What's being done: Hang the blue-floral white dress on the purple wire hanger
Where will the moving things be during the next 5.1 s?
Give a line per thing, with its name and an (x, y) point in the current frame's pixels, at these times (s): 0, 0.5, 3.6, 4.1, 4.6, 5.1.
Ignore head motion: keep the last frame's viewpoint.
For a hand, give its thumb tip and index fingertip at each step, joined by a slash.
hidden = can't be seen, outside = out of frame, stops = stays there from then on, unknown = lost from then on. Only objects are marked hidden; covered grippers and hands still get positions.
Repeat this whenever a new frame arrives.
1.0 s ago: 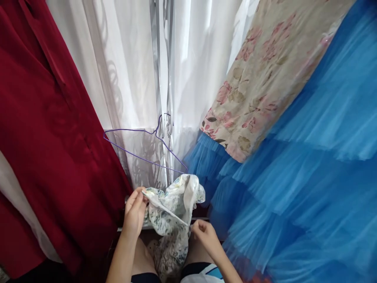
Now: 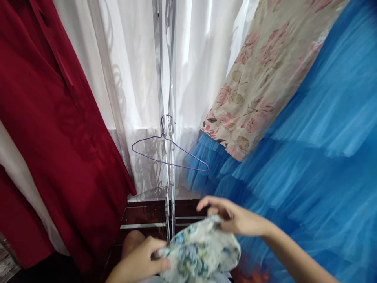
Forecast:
blue-floral white dress: (199, 252) (165, 203) (168, 196) (166, 199) (165, 201) (177, 194)
purple wire hanger: (167, 149) (167, 149) (173, 140) (177, 148) stops
right hand: (222, 233)/(201, 214) (184, 150)/(183, 148) (207, 168)/(208, 152) (196, 204)/(197, 196) (187, 215)/(191, 228) (184, 226)/(185, 237)

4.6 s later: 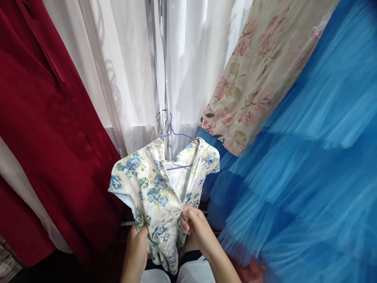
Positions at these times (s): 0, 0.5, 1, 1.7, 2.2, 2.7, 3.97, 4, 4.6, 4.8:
blue-floral white dress: (162, 197) (174, 189) (170, 188) (172, 194) (169, 179) (187, 190) (189, 255) (189, 257) (171, 215) (171, 197)
left hand: (150, 219)/(146, 211) (179, 221)/(181, 227) (173, 227)/(178, 230) (171, 152)/(175, 148) (123, 138)/(128, 145) (159, 181)/(159, 188) (187, 247)/(182, 262) (184, 246)/(177, 259) (134, 203)/(140, 201) (128, 187)/(134, 185)
right hand: (184, 210)/(187, 222) (180, 220)/(181, 230) (175, 153)/(173, 159) (179, 151)/(180, 156) (185, 182)/(186, 185) (204, 199)/(202, 206) outside outside (203, 175)/(206, 182) (195, 158)/(193, 155)

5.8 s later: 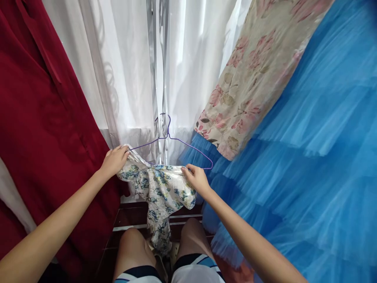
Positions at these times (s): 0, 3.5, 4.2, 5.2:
blue-floral white dress: (160, 190) (150, 193) (153, 196) (154, 193)
right hand: (183, 169)/(187, 176) (170, 213)/(170, 213) (168, 218)/(173, 230) (161, 146)/(162, 155)

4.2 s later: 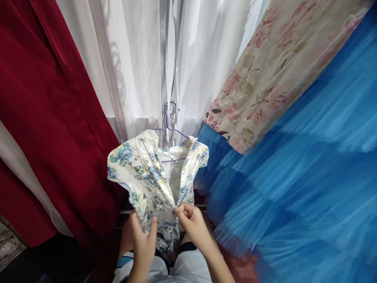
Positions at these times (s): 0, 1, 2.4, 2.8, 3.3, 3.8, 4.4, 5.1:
blue-floral white dress: (160, 185) (162, 181) (175, 188) (172, 221) (181, 245) (179, 237) (169, 186) (170, 176)
left hand: (153, 215)/(139, 206) (172, 218)/(171, 225) (149, 185)/(150, 184) (196, 256)/(195, 269) (178, 247)/(180, 215) (151, 234)/(143, 237) (136, 190)/(134, 190) (137, 141)/(139, 134)
right hand: (175, 207)/(179, 218) (172, 135)/(172, 144) (180, 190)/(185, 196) (180, 204)/(172, 226) (179, 246)/(173, 245) (207, 232)/(209, 230) (187, 141)/(186, 140) (191, 141)/(185, 139)

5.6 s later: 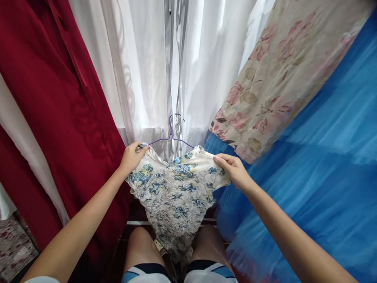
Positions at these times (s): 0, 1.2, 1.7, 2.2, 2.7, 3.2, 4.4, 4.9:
blue-floral white dress: (176, 195) (123, 225) (124, 232) (173, 189) (174, 196) (173, 193) (188, 193) (183, 179)
purple wire hanger: (171, 145) (143, 182) (152, 185) (181, 136) (186, 149) stops
right hand: (217, 156)/(216, 163) (190, 208)/(186, 168) (188, 212)/(188, 184) (214, 165)/(214, 140) (203, 205)/(201, 196) (186, 200)/(187, 214) (191, 155)/(188, 164) (183, 178)/(182, 186)

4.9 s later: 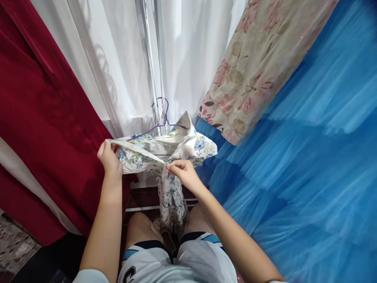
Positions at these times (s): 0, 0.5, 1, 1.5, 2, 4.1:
blue-floral white dress: (168, 165) (184, 175) (183, 207) (185, 247) (162, 197) (168, 178)
left hand: (112, 138)/(116, 141) (155, 185)/(157, 189) (199, 221)/(203, 219) (171, 254)/(167, 256) (124, 168)/(129, 168) (119, 146)/(121, 147)
right hand: (168, 164)/(167, 172) (195, 185)/(195, 193) (189, 205)/(180, 206) (209, 269)/(199, 259) (185, 184)/(177, 167) (208, 141)/(198, 148)

